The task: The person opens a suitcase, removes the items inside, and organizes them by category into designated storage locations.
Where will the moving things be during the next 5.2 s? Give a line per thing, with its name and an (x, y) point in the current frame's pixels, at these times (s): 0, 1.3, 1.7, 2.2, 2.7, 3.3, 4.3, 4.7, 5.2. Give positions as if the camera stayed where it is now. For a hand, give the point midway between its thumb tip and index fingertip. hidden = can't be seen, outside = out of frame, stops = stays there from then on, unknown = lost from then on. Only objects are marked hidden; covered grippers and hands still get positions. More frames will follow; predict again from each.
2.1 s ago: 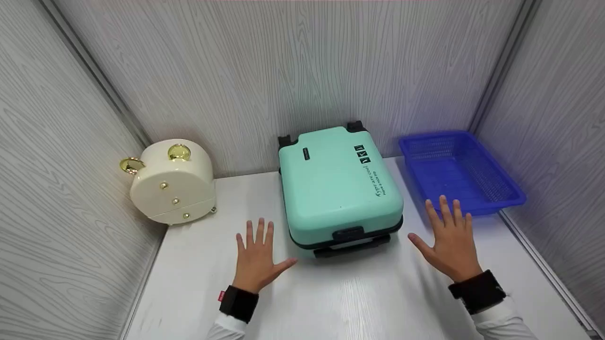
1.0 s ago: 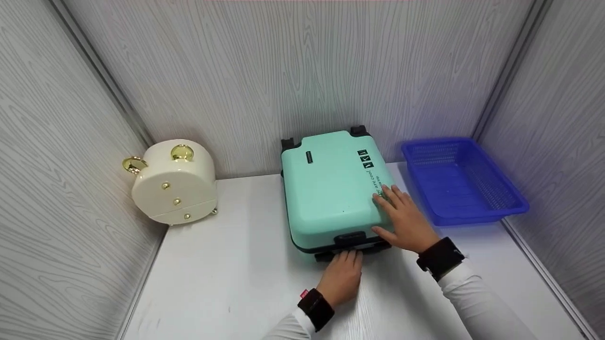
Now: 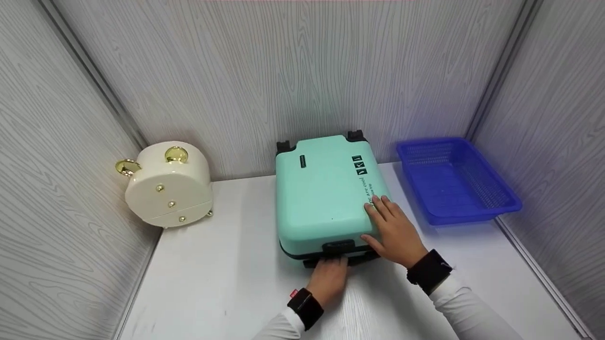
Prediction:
left hand: (341, 260) (331, 259) (331, 259) (331, 260) (331, 260) (331, 253) (347, 252) (340, 253) (302, 257)
right hand: (360, 216) (382, 216) (385, 222) (390, 240) (373, 255) (354, 252) (340, 209) stops

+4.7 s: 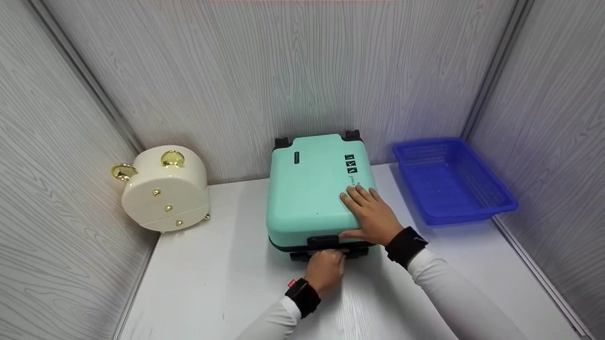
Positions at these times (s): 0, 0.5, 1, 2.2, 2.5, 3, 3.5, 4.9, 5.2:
mint green suitcase: (322, 196) (323, 196) (323, 196) (322, 196) (324, 197) (336, 200) (331, 205) stops
left hand: (338, 255) (300, 260) (267, 257) (266, 204) (273, 198) (290, 213) (298, 230) (261, 176) (262, 186)
right hand: (337, 211) (337, 212) (337, 212) (358, 204) (363, 220) (382, 215) (390, 203) (360, 247) (371, 238)

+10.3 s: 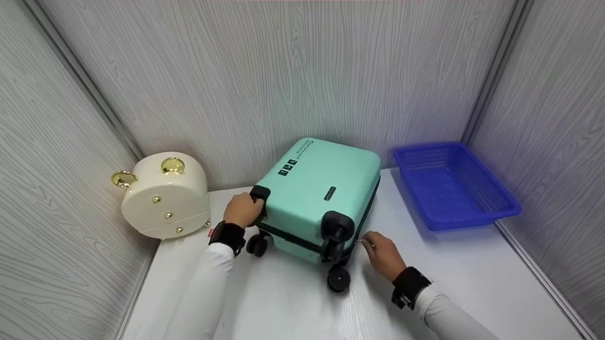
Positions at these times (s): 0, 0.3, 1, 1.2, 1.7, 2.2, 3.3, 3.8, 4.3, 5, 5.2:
mint green suitcase: (319, 201) (321, 202) (320, 202) (321, 202) (324, 204) (333, 200) stops
left hand: (253, 200) (262, 209) (264, 212) (263, 211) (269, 215) (291, 223) (284, 215) (317, 256) (317, 254) (308, 257) (296, 257)
right hand: (357, 239) (371, 229) (359, 263) (348, 266) (344, 257) (367, 249) (321, 252) (347, 201) (356, 196) (369, 200) (369, 200)

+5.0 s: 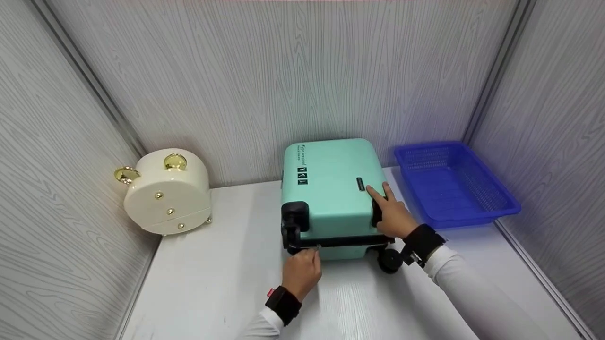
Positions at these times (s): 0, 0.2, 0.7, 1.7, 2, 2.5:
left hand: (311, 255) (299, 254) (276, 247) (270, 200) (286, 185) (293, 187)
right hand: (372, 200) (371, 200) (372, 199) (371, 182) (377, 182) (372, 185)

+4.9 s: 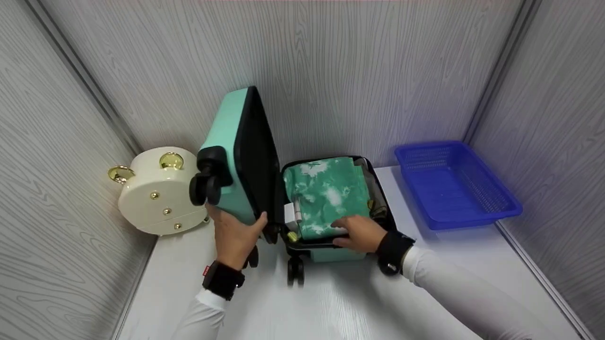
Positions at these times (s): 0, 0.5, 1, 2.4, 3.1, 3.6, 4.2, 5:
mint green suitcase: (298, 196) (287, 201) (277, 209) (277, 218) stops
blue plastic basket: (455, 185) (455, 185) (455, 185) (455, 185) (429, 198) (432, 201) (441, 203) (418, 190)
left hand: (237, 196) (216, 206) (208, 227) (238, 253) (262, 230) stops
right hand: (328, 229) (337, 243) (336, 242) (364, 209) (389, 207) (392, 209) (407, 220) (407, 220)

